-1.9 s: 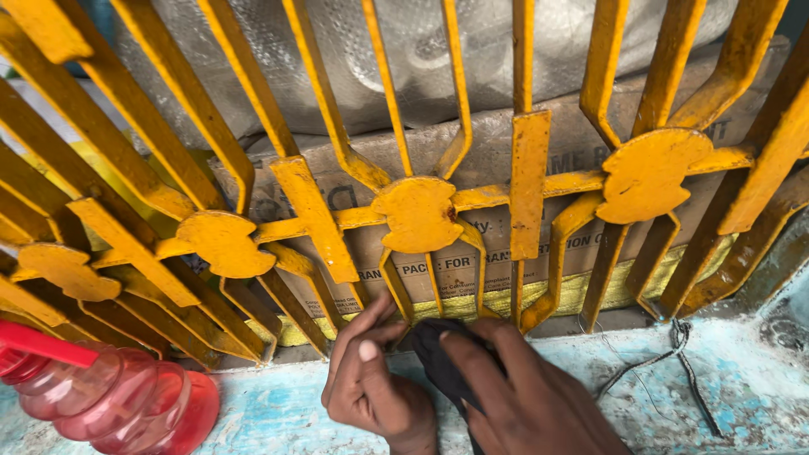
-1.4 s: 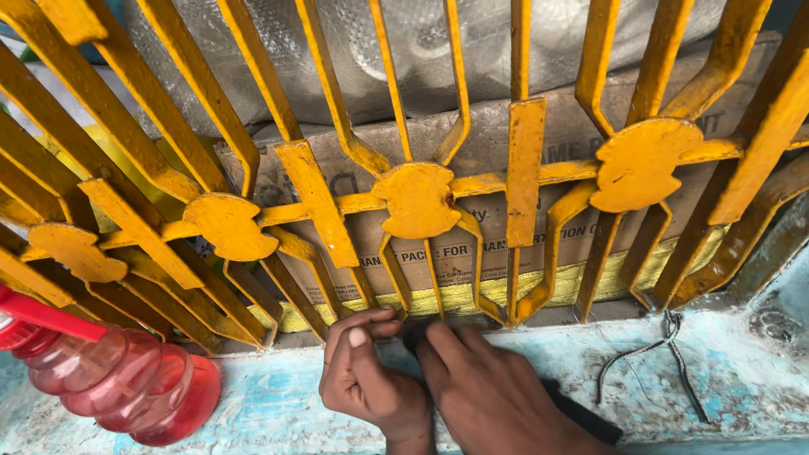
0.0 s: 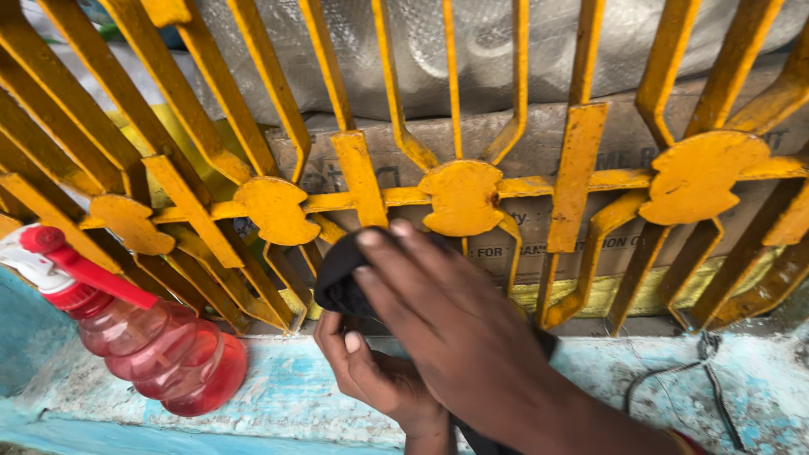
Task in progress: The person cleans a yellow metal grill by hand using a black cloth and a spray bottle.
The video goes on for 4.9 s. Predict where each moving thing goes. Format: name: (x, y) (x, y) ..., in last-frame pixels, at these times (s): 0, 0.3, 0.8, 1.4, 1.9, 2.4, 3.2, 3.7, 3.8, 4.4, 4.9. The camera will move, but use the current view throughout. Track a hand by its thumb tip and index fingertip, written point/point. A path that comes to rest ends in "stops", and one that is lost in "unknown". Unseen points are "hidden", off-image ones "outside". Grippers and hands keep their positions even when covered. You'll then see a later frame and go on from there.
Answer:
black cloth: (367, 281) (373, 304) (281, 215) (341, 318) (328, 291) (342, 293) (360, 304) (304, 264) (299, 265) (322, 292) (363, 347)
left hand: (350, 338)/(349, 293) (355, 337)/(324, 297) (313, 366)/(306, 316) (334, 349)/(310, 316) (316, 271)/(270, 268) (332, 276)/(292, 277) (332, 267)/(292, 288) (322, 244)/(271, 267) (320, 236)/(267, 267) (328, 273)/(286, 294) (346, 319)/(313, 335)
right hand: (406, 332)/(379, 275) (396, 343)/(367, 299) (329, 286)/(285, 223) (369, 385)/(336, 355) (415, 335)/(382, 322) (420, 338)/(392, 327) (442, 355)/(415, 349) (383, 314)/(345, 268) (382, 316)/(345, 276) (387, 322)/(355, 296) (390, 332)/(363, 312)

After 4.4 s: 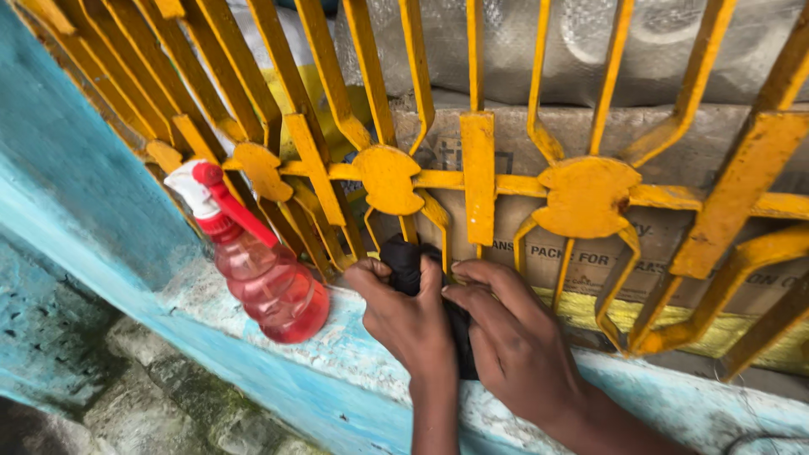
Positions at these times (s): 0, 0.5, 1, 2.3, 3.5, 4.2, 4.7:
black cloth: (417, 276) (448, 339) (402, 265) (410, 290) (423, 305) (439, 273) (420, 271)
left hand: (425, 258)/(384, 271) (435, 308)/(402, 315) (389, 231)/(350, 240) (394, 256)/(368, 270) (402, 264)/(375, 270) (458, 265)/(429, 283) (453, 219)/(420, 246)
right hand: (481, 322)/(454, 288) (483, 333)/(459, 306) (473, 321)/(452, 296) (474, 322)/(450, 296) (474, 318)/(451, 297) (513, 307)/(490, 280) (538, 297)/(511, 270)

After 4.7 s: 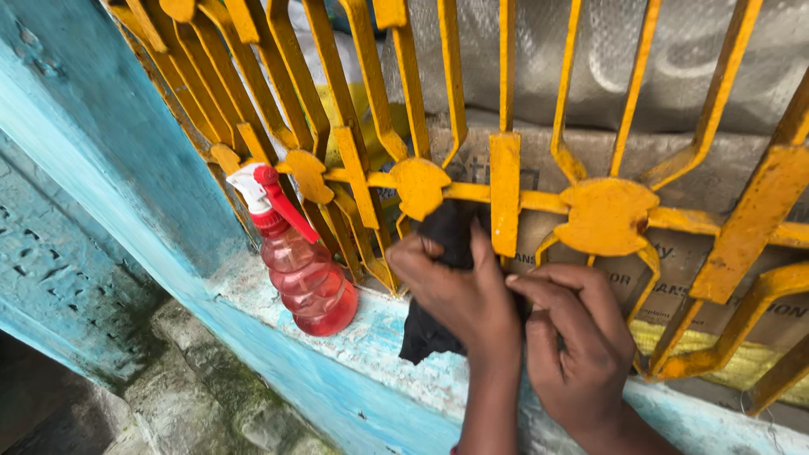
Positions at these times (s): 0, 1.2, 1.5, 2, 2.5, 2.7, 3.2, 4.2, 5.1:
black cloth: (437, 272) (410, 294) (384, 275) (378, 272) (384, 284) (373, 275) (383, 284) (384, 303) (387, 288)
left hand: (472, 227)/(439, 249) (388, 252)/(352, 258) (379, 236)/(338, 243) (386, 236)/(350, 247) (387, 246)/(352, 253) (387, 224)/(346, 239) (386, 248)/(355, 252) (362, 285)/(338, 284) (358, 271)/(325, 242)
right hand: (546, 305)/(522, 277) (494, 331)/(471, 311) (460, 325)/(427, 282) (414, 294)/(389, 263) (416, 289)/(384, 250) (402, 295)/(386, 248) (413, 289)/(383, 252) (422, 299)/(384, 257) (423, 301)/(387, 265)

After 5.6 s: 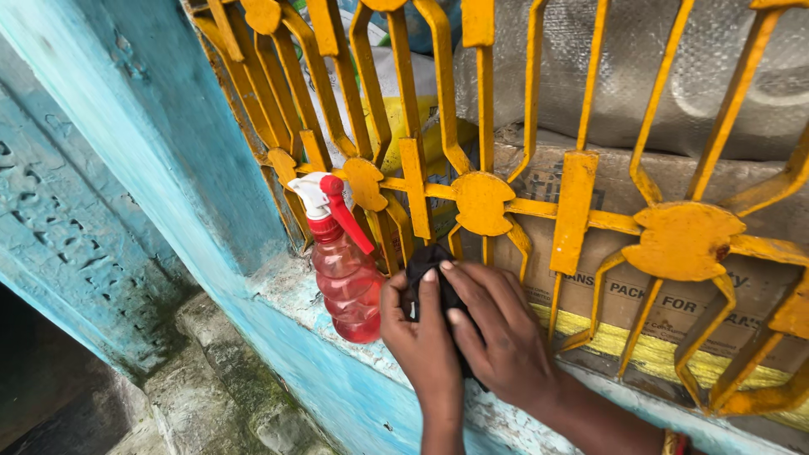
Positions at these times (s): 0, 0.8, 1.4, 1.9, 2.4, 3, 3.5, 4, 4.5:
black cloth: (437, 288) (431, 258) (434, 247) (445, 269) (430, 259) (441, 260) (434, 258) (413, 262) (412, 262)
left hand: (428, 276)/(425, 276) (406, 270)/(421, 253) (427, 279)/(422, 252) (451, 300)/(432, 271) (438, 286)/(423, 262) (436, 284)/(428, 260) (436, 287)/(424, 259) (421, 309)/(401, 283) (388, 245)/(393, 253)
right hand: (456, 315)/(450, 266) (423, 286)/(449, 232) (433, 277)/(438, 227) (414, 305)/(424, 249) (412, 297)/(435, 236) (429, 269)/(454, 213) (417, 283)/(452, 211) (422, 339)/(406, 272) (432, 304)/(413, 265)

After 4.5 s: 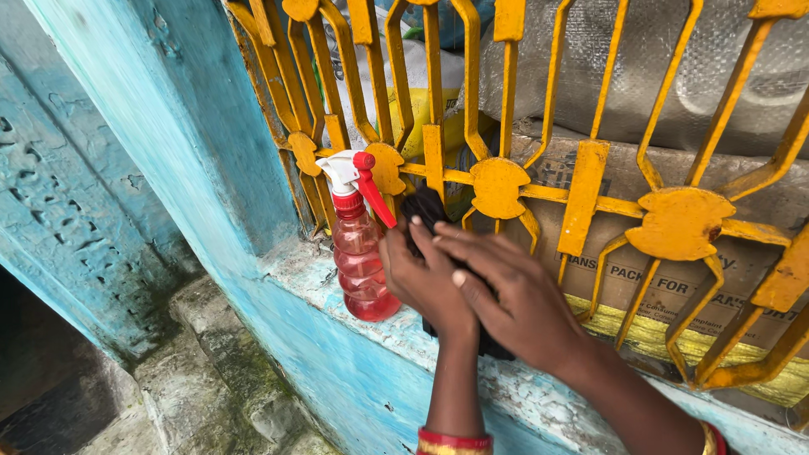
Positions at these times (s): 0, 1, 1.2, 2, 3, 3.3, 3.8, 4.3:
black cloth: (436, 240) (452, 258) (455, 269) (457, 269) (438, 279) (447, 275) (449, 271) (451, 285)
left hand: (416, 223)/(418, 232) (433, 216)/(428, 208) (429, 201)/(425, 191) (427, 213)/(418, 199) (423, 181)/(421, 182) (427, 198)/(424, 200) (426, 195)/(422, 194) (430, 209)/(430, 210)
right hand: (458, 277)/(441, 241) (478, 262)/(473, 257) (479, 259)/(474, 247) (477, 266)/(470, 237) (481, 269)/(475, 252) stops

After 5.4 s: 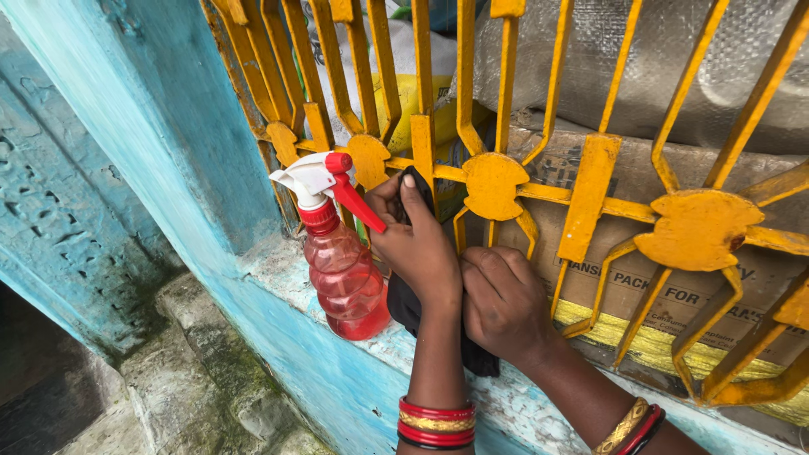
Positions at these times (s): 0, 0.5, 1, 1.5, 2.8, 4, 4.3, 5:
black cloth: (423, 284) (427, 281) (427, 281) (430, 278) (442, 306) (383, 307) (382, 305) (391, 294)
red spray bottle: (338, 255) (338, 255) (338, 255) (338, 255) (335, 258) (279, 215) (272, 219) (272, 219)
left hand: (407, 182)/(404, 185) (408, 183)/(406, 189) (407, 179)/(407, 182) (408, 182)/(404, 182) (381, 274)/(287, 277) (322, 236)/(250, 232) (343, 249)/(326, 232) (324, 254)/(322, 237)
right hand: (470, 276)/(462, 262) (473, 275)/(463, 252) (473, 275)/(463, 256) (473, 280)/(464, 258) (457, 270)/(465, 249) (369, 255)/(372, 241) (341, 248)/(342, 226) (321, 255)/(336, 232)

